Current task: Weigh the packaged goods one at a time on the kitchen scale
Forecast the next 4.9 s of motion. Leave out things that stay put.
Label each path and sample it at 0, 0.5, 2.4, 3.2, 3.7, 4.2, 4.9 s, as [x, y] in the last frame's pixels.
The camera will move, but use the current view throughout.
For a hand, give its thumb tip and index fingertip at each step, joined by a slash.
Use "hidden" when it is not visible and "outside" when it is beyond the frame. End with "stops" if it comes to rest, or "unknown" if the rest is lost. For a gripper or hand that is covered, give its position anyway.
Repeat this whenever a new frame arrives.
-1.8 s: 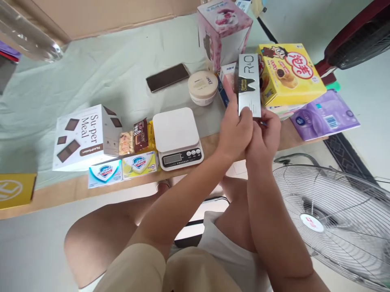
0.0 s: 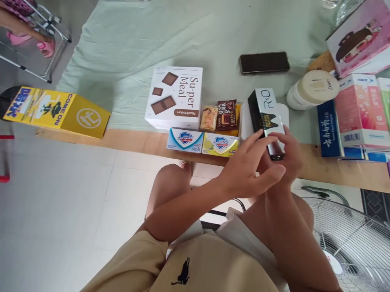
silver and black R&O toothpaste box: [267, 120] [144, 141] [144, 137] [134, 130] stops
yellow cream puff snack box: outside outside outside outside outside [313, 120] [290, 115]
left hand: [290, 169]/[279, 140] [53, 103]/[89, 99] unknown
right hand: [260, 144]/[265, 136] [167, 178]/[156, 165] [154, 173]/[155, 159] unknown

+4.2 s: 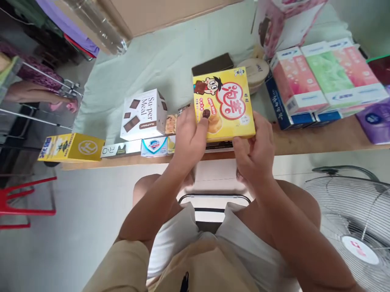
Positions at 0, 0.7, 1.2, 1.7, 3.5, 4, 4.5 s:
yellow cream puff snack box: [223, 105] [205, 107] [200, 87] [114, 113] [134, 105] stops
pink toothpaste box: [297, 80] [297, 80] [297, 80] hidden [297, 74] [310, 86] [209, 101]
right hand: [234, 139]/[250, 111] [247, 124]/[247, 108] [217, 129]/[225, 98] unknown

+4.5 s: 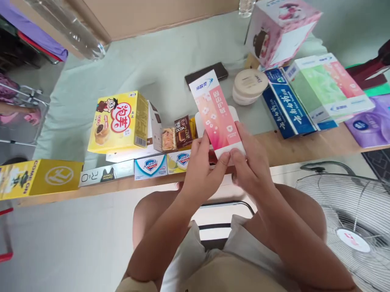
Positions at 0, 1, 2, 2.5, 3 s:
pink toothpaste box: [217, 116] [224, 123] [105, 186] [108, 180] [105, 176]
left hand: [230, 153]/[221, 136] [218, 154]/[218, 148] [47, 178]/[74, 181] [77, 178]/[70, 196] [71, 178]/[59, 196]
right hand: [230, 150]/[229, 124] [230, 148]/[234, 127] [131, 201]/[117, 197] [140, 184]/[138, 177] [140, 183]/[135, 170]

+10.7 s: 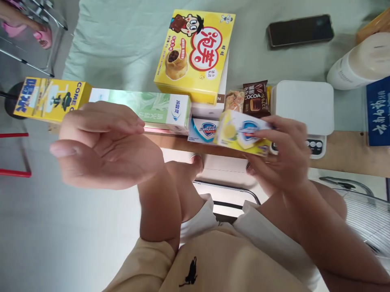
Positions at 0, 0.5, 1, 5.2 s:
yellow Safeguard soap box: [245, 133] [213, 127] [206, 122] [206, 122]
left hand: [57, 135]/[125, 133] [13, 146]/[61, 122] [115, 114]/[172, 135] unknown
right hand: [245, 149]/[254, 135] [225, 144]/[229, 127] [276, 153]/[279, 144] [354, 129]/[375, 110]

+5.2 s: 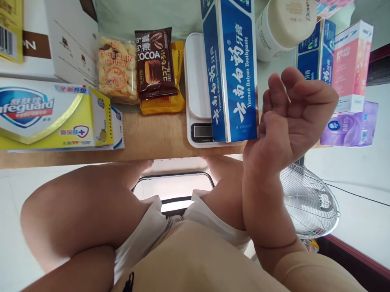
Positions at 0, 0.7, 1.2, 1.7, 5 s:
blue Yunnan Baiyao toothpaste box: [230, 69] [230, 69] [233, 55] outside outside
right hand: [264, 118]/[281, 93] [265, 113]/[281, 87] [217, 121]/[224, 88] [220, 136]/[236, 95] unknown

